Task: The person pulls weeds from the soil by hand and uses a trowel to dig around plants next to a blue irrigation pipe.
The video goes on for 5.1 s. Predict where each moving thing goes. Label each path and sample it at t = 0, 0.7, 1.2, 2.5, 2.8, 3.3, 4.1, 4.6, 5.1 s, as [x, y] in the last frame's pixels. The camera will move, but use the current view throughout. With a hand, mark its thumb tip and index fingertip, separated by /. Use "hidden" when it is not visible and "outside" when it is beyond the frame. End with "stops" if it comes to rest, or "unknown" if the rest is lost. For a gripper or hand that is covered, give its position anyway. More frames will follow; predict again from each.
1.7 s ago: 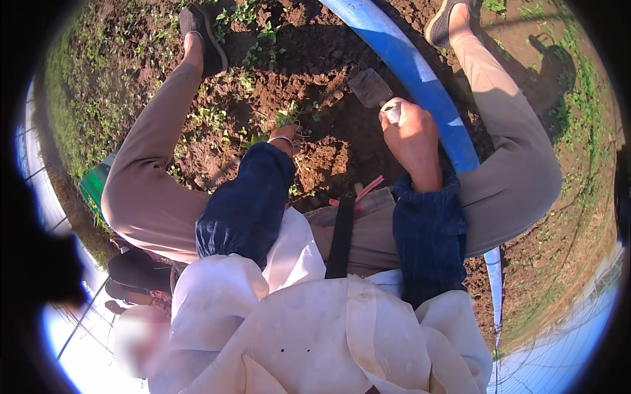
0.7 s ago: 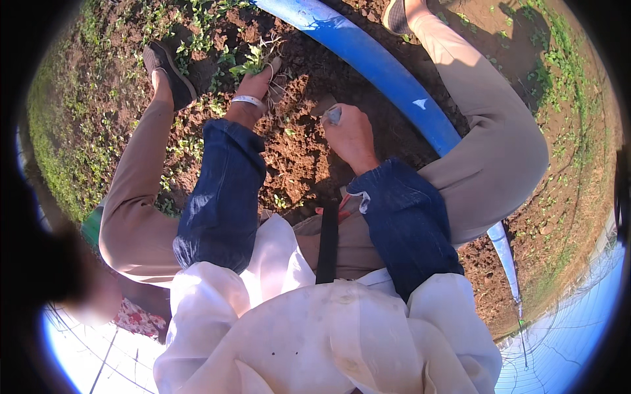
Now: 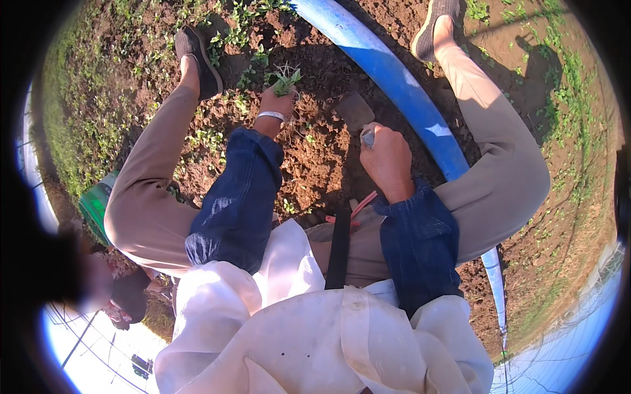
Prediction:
small metal trowel: [359, 118] [320, 89] [294, 87] [321, 128] [322, 121] [318, 111] [304, 80] [291, 76] [314, 93]
bunch of green weeds with roots: [285, 82] [268, 83] [283, 78] [326, 85] [308, 71] [284, 63] [277, 59] [280, 58] [302, 80]
left hand: [300, 85]/[295, 82] [273, 85]/[271, 78] [284, 84]/[271, 70] [319, 93]/[311, 86] [292, 70]/[292, 62] [271, 64]/[266, 62] [268, 64]/[264, 63] [275, 64]/[267, 64] [294, 84]/[294, 75]
right hand: [370, 144]/[372, 136] [333, 120]/[331, 110] [302, 114]/[301, 104] [326, 156]/[325, 151] [329, 152]/[328, 145] [323, 145]/[322, 138] [314, 121]/[314, 106] [295, 91]/[297, 82] [315, 111]/[316, 101]

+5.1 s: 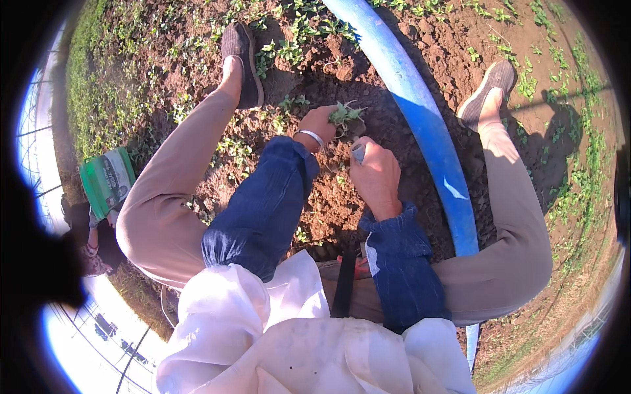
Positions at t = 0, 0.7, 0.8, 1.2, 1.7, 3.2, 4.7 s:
small metal trowel: [357, 140] [328, 124] [323, 124] [329, 138] [341, 138] [348, 145] [357, 90]
bunch of green weeds with roots: [344, 116] [303, 95] [304, 97] [309, 96] [282, 82] [339, 42] [349, 46]
left hand: [336, 118]/[337, 108] [306, 99]/[287, 104] [310, 103]/[288, 107] [305, 102]/[296, 103] [299, 86]/[301, 84] [335, 52]/[332, 34] [355, 51]/[344, 46]
right hand: [355, 159]/[357, 149] [333, 157]/[337, 145] [326, 156]/[330, 145] [326, 153]/[327, 140] [346, 169]/[347, 158] [348, 178]/[349, 167] [355, 102]/[358, 94]

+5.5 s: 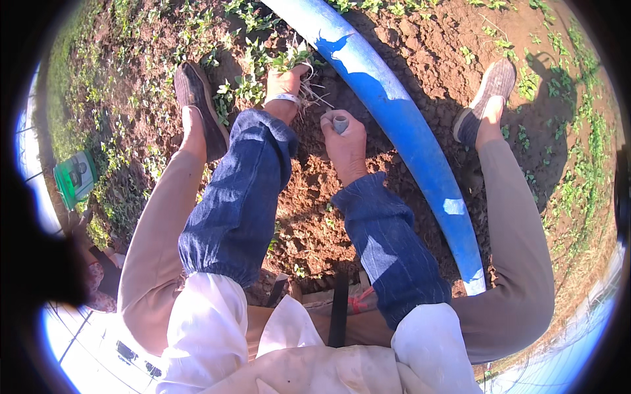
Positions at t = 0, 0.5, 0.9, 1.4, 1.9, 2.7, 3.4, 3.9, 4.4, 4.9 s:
small metal trowel: [337, 118] [335, 143] [321, 130] [338, 141] [336, 139] [296, 106] [303, 121] [311, 99] [313, 128] [329, 137]
bunch of green weeds with roots: [294, 62] [284, 121] [257, 102] [315, 111] [327, 87] [276, 59] [267, 57] [274, 55] [288, 77] [295, 84]
left hand: [308, 63]/[305, 55] [276, 105]/[278, 95] [278, 104]/[270, 93] [299, 110]/[309, 102] [310, 91]/[313, 84] [282, 67]/[270, 56] [273, 61]/[256, 63] [277, 58]/[272, 49] [291, 75]/[286, 56] [306, 89]/[305, 79]
right hand: [325, 123]/[328, 121] [342, 163]/[346, 157] [332, 165]/[335, 158] [338, 178]/[343, 168] [342, 173]/[345, 167] [297, 127]/[301, 119] [301, 144]/[305, 132] [305, 110]/[307, 106] [316, 152]/[319, 147] [325, 151]/[326, 147]

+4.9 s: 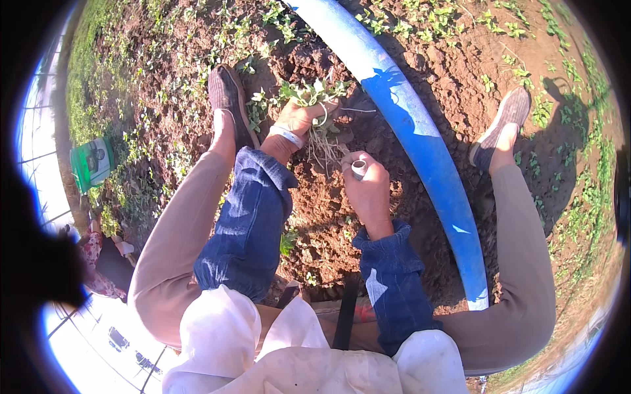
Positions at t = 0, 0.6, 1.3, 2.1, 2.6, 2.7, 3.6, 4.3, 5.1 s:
small metal trowel: [347, 154] [304, 145] [311, 146] [308, 144] [324, 151] [329, 152] [328, 151] [343, 144] [327, 131]
bunch of green weeds with roots: [315, 100] [280, 94] [298, 104] [298, 105] [270, 112] [287, 103] [298, 96] [315, 105] [288, 95]
left hand: [326, 106]/[325, 96] [287, 101]/[273, 88] [285, 110]/[285, 104] [282, 112]/[281, 104] [280, 119]/[274, 107] [282, 113]/[276, 102] [286, 100]/[283, 94] [304, 112]/[303, 103] [282, 99]/[280, 85]
right hand: [343, 167]/[343, 163] [317, 176]/[318, 169] [323, 178]/[322, 169] [308, 169]/[311, 159] [331, 187]/[334, 175] [331, 188]/[333, 175] [335, 186]/[336, 175] [349, 187]/[348, 174] [341, 160]/[342, 158]

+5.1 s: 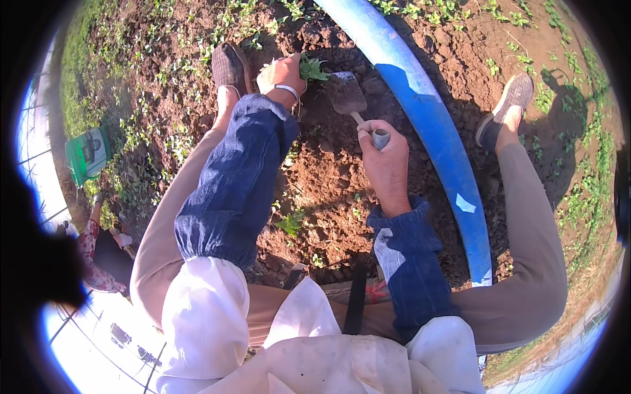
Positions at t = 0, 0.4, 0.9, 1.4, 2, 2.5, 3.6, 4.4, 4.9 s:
small metal trowel: [352, 104] [350, 80] [333, 66] [350, 68] [369, 64] [363, 91] [381, 85] [338, 89] [328, 85]
bunch of green weeds with roots: [309, 71] [290, 65] [321, 57] [295, 48] [331, 83] [330, 102] [351, 124] [306, 98] [302, 80]
left hand: [303, 75]/[301, 61] [293, 67]/[283, 59] [315, 59]/[316, 51] [288, 60]/[295, 55] [322, 89]/[319, 78] [322, 108]/[315, 88] [342, 130]/[330, 98] [300, 106]/[292, 82] [299, 86]/[292, 68]
right hand: [365, 134]/[365, 132] [357, 108]/[361, 105] [331, 79]/[337, 80] [357, 73]/[356, 75] [384, 87]/[385, 86] [376, 118]/[376, 112] [399, 112]/[400, 105] [359, 117]/[359, 110] [337, 104]/[341, 103]

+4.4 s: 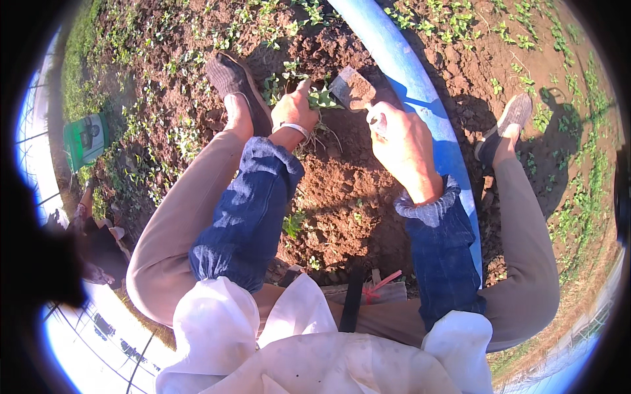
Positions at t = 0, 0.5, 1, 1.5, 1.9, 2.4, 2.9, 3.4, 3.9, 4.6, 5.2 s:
small metal trowel: [358, 97] [348, 91] [351, 101] [365, 108] [377, 102] [380, 108] [394, 86] [346, 110] [341, 128] [369, 147] [333, 127]
bunch of green weeds with roots: [319, 100] [317, 82] [328, 72] [329, 85] [331, 100] [323, 91] [325, 91] [367, 215] [365, 237] [373, 254] [316, 135]
left hand: [313, 107]/[307, 84] [314, 88]/[308, 69] [333, 78]/[314, 75] [333, 82]/[329, 76] [320, 99]/[323, 80] [307, 75]/[306, 76] [313, 86]/[309, 83] [357, 197]/[358, 192] [345, 230]/[356, 222] [355, 252]/[355, 246] [303, 137]/[302, 113]
right hand: [374, 125]/[375, 118] [354, 110]/[358, 110] [359, 119]/[359, 113] [362, 120]/[361, 117] [384, 132]/[384, 128] [393, 139]/[396, 131] [408, 119]/[410, 112] [363, 129]/[362, 130] [352, 160]/[352, 157] [373, 171]/[374, 163] [352, 162]/[352, 154]

